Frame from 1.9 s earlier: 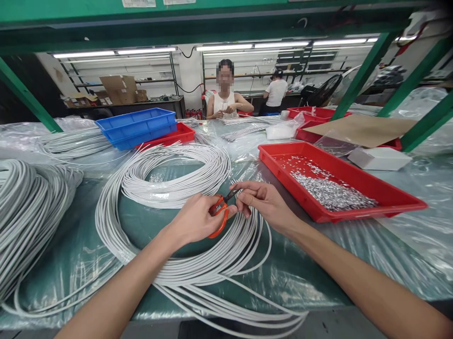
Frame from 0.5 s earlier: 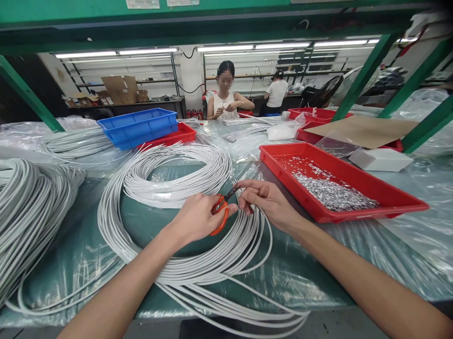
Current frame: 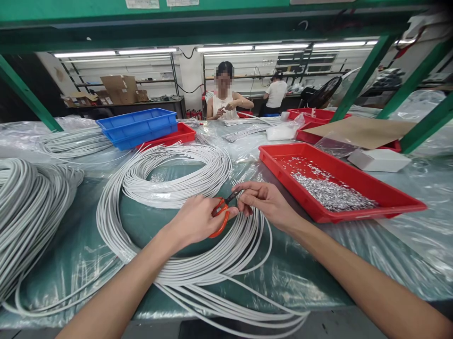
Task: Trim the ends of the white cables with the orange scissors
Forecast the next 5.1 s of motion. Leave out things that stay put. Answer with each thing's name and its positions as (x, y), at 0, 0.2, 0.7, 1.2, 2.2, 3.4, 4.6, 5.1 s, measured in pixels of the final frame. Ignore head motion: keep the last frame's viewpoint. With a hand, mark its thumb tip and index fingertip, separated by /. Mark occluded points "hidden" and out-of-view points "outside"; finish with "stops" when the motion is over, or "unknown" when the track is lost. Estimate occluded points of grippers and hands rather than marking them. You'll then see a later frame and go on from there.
orange-handled scissors: (223, 207) (224, 208) (212, 196) (219, 199) (223, 207) (224, 208) (224, 209) (222, 211)
left hand: (233, 210)/(211, 219) (235, 213)/(211, 225) (233, 194)/(229, 205) (225, 199)/(223, 206) (233, 209)/(212, 216) (235, 214)/(213, 220) (236, 216)/(213, 220) (236, 217)/(210, 223)
right hand: (239, 195)/(233, 193) (238, 196)/(233, 193) (238, 195)/(233, 193) (230, 200)/(230, 201) (242, 188)/(237, 191) (238, 194)/(240, 205) (239, 196)/(239, 210) (238, 198)/(238, 211)

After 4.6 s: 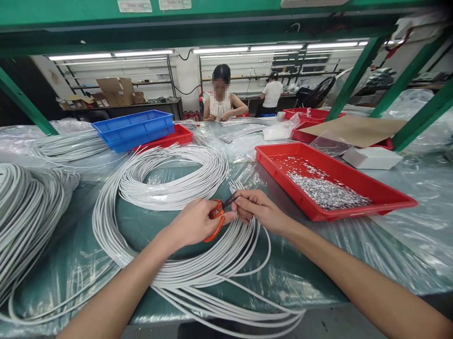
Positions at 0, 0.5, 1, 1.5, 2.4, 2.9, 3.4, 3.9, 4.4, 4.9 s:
orange-handled scissors: (219, 210) (218, 213) (218, 211) (205, 196) (229, 221) (229, 221) (217, 203) (210, 200) (211, 196) (207, 198)
white cable: (269, 252) (268, 252) (266, 250) (267, 251) (281, 263) (279, 264) (276, 259) (269, 253) (312, 293) (270, 287)
left hand: (232, 216)/(209, 221) (232, 218)/(206, 224) (233, 209)/(219, 226) (230, 200)/(226, 201) (220, 217)/(217, 225) (222, 218)/(217, 224) (221, 213)/(222, 216) (216, 203)/(211, 209) (215, 199)/(213, 204) (218, 202)/(212, 210)
right hand: (234, 197)/(234, 211) (233, 199)/(234, 211) (235, 193)/(232, 202) (230, 198)/(230, 211) (226, 215)/(241, 224) (228, 220)/(237, 228) (227, 209)/(232, 224) (234, 191)/(235, 203) (366, 227)/(358, 235) (317, 288)/(325, 302)

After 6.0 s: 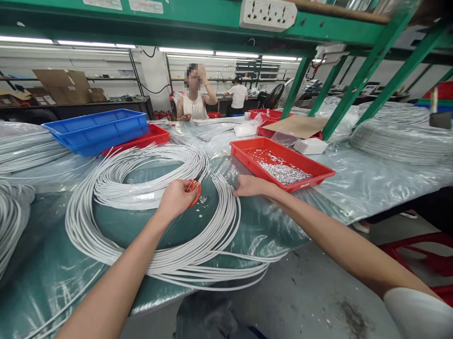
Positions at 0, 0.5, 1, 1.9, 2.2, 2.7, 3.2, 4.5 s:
orange-handled scissors: (194, 189) (196, 190) (198, 190) (205, 195) (206, 196) stops
left hand: (198, 189)/(192, 197) (197, 190)/(191, 197) (204, 188)/(195, 199) (214, 194)/(200, 203) (215, 196)/(200, 204) (213, 199)/(200, 206) stops
right hand: (235, 195)/(242, 196) (239, 198)/(242, 195) (235, 181)/(239, 182) (217, 176)/(216, 186) (217, 177)/(216, 187) (218, 184)/(222, 191) (222, 188)/(226, 193) (217, 180)/(216, 190)

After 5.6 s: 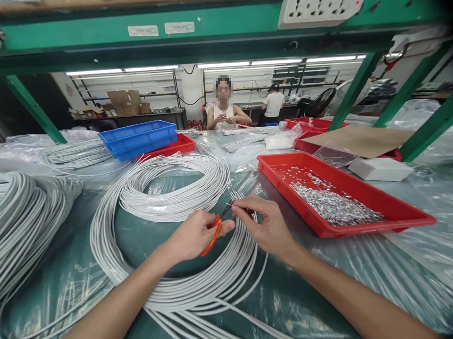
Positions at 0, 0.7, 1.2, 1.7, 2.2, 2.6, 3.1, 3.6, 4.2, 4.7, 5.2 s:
orange-handled scissors: (217, 226) (217, 226) (217, 224) (216, 224) (216, 225) (206, 207) (209, 213) (208, 211) (207, 212) (207, 213) (209, 216)
left hand: (233, 225)/(214, 240) (234, 223)/(223, 240) (235, 223)/(225, 242) (233, 222)/(223, 242) (234, 221)/(227, 248) (227, 212)/(222, 211) (225, 212)/(212, 225) (228, 215)/(222, 216) (228, 216)/(223, 213) (228, 217)/(221, 213) (221, 219)/(218, 220)
right hand: (234, 207)/(230, 212) (232, 204)/(233, 216) (233, 204)/(230, 212) (232, 202)/(232, 212) (236, 204)/(234, 209) (230, 205)/(229, 217) (227, 210)/(226, 221) (229, 206)/(227, 219) (228, 206)/(229, 223) (227, 207)/(230, 225) (227, 211)/(230, 227)

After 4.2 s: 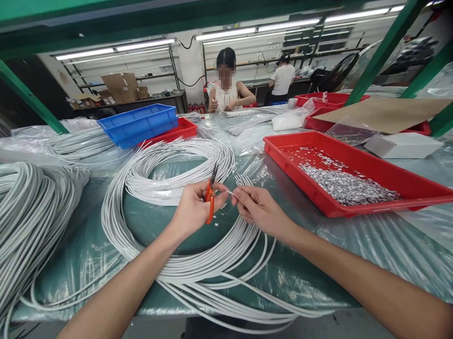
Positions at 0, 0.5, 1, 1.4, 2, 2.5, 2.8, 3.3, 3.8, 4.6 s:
orange-handled scissors: (211, 194) (212, 195) (213, 198) (225, 206) (212, 204) (209, 197) (213, 194) (215, 195) (210, 192) (213, 200)
left hand: (233, 198)/(228, 195) (233, 199)/(226, 195) (226, 201)/(222, 202) (221, 206)/(223, 207) (222, 208)/(213, 214) (229, 194)/(226, 199) (235, 200)/(228, 197) (236, 197)/(227, 201) (234, 198)/(229, 201) (212, 200)/(209, 208)
right hand: (233, 188)/(234, 204) (232, 189)/(235, 207) (232, 192)/(235, 208) (230, 201)/(236, 213) (229, 209)/(232, 218) (233, 193)/(234, 205) (231, 190)/(233, 204) (229, 190)/(232, 202) (235, 192)/(232, 198) (239, 178)/(238, 188)

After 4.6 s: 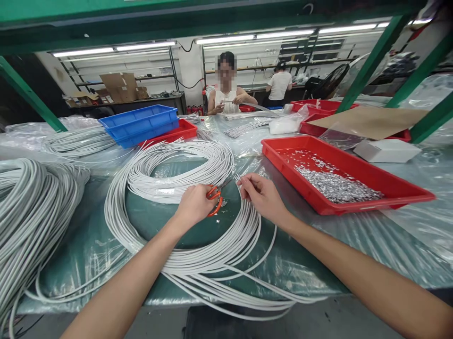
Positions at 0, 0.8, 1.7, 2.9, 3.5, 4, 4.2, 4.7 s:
orange-handled scissors: (215, 198) (215, 197) (219, 197) (224, 200) (226, 203) stops
white cable: (273, 243) (307, 302) (283, 288) stops
white cable: hidden (268, 243) (271, 246) (255, 229) stops
left hand: (214, 198)/(211, 205) (216, 195)/(212, 202) (218, 196)/(212, 202) (232, 203)/(216, 208) (235, 209)/(220, 212) stops
right hand: (241, 177)/(239, 186) (356, 315)/(355, 316) (269, 215)/(274, 217) (240, 183)/(238, 193) (242, 186)/(240, 198) (242, 187)/(241, 198) (242, 188)/(242, 199) (241, 191)/(243, 201)

